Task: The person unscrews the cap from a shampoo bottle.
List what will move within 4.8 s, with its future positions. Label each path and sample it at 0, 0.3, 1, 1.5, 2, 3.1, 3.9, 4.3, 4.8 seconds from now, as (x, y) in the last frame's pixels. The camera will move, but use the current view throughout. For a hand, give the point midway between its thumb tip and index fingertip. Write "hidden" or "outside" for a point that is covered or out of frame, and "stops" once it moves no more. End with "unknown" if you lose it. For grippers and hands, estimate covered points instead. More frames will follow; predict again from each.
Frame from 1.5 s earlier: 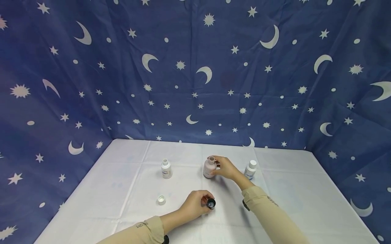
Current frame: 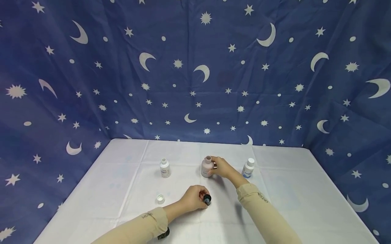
left hand: (207, 203) (206, 202) (207, 202) (206, 202) (206, 202) (201, 189) (206, 179) (214, 174) (225, 167)
right hand: (206, 166) (206, 166) (206, 166) (206, 165) (210, 167) (219, 171) (234, 183) (246, 185) (254, 187)

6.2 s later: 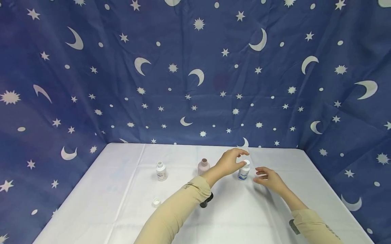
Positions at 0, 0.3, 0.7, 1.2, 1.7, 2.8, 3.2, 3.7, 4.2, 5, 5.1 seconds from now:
white shampoo bottle with blue label: (244, 172) (244, 172) (244, 172) (243, 174) (243, 174) (246, 167) (241, 173) (236, 179) (223, 185) (216, 185) (215, 185)
white shampoo bottle cap: (247, 163) (247, 163) (247, 163) (246, 164) hidden (247, 158) (240, 165) (229, 172) (216, 180) (207, 178) (207, 179)
left hand: (247, 158) (247, 160) (250, 161) (248, 164) (245, 165) (246, 158) (240, 164) (229, 173) (216, 178) (208, 178) (208, 179)
right hand: (254, 175) (254, 172) (248, 171) (243, 172) (242, 176) (243, 168) (239, 174) (233, 180) (220, 186) (212, 185) (212, 185)

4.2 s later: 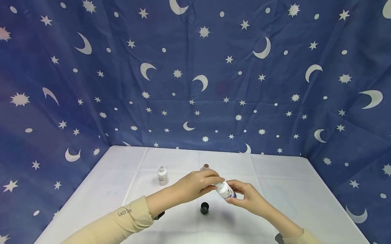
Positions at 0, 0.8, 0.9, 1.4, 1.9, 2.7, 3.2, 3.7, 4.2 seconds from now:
white shampoo bottle with blue label: (225, 190) (218, 190) (218, 190) (220, 185) (217, 180) (222, 178) (221, 182) (220, 183) (220, 185)
white shampoo bottle cap: (219, 185) (209, 183) (209, 184) (209, 180) (207, 172) (210, 170) (210, 177) (209, 178) (207, 179)
left hand: (219, 184) (210, 183) (210, 184) (212, 179) (212, 170) (212, 168) (209, 175) (209, 177) (208, 180)
right hand: (222, 191) (214, 191) (214, 190) (214, 186) (213, 182) (218, 178) (216, 183) (216, 185) (215, 186)

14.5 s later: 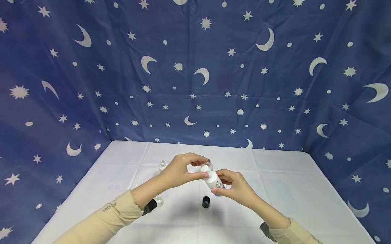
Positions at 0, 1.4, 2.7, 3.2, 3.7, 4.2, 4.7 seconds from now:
white shampoo bottle with blue label: (214, 181) (214, 182) (219, 184) (226, 184) (232, 184) (236, 182) (241, 178)
white shampoo bottle cap: (206, 170) (205, 169) (204, 161) (206, 165) (209, 171) (213, 176) (219, 184)
left hand: (208, 170) (206, 169) (205, 161) (207, 166) (211, 172) (215, 178) (220, 185)
right hand: (210, 183) (211, 184) (215, 186) (222, 187) (228, 185) (233, 183) (238, 178)

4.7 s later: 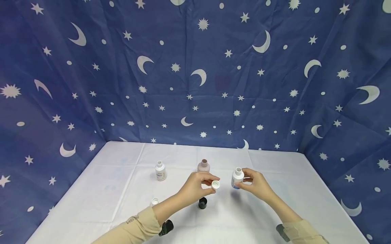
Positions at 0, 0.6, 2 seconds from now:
white shampoo bottle with blue label: (238, 179) (241, 175) (245, 173)
white shampoo bottle cap: (216, 184) (224, 195) (239, 204)
left hand: (217, 186) (226, 197) (240, 207)
right hand: (235, 179) (239, 174) (243, 171)

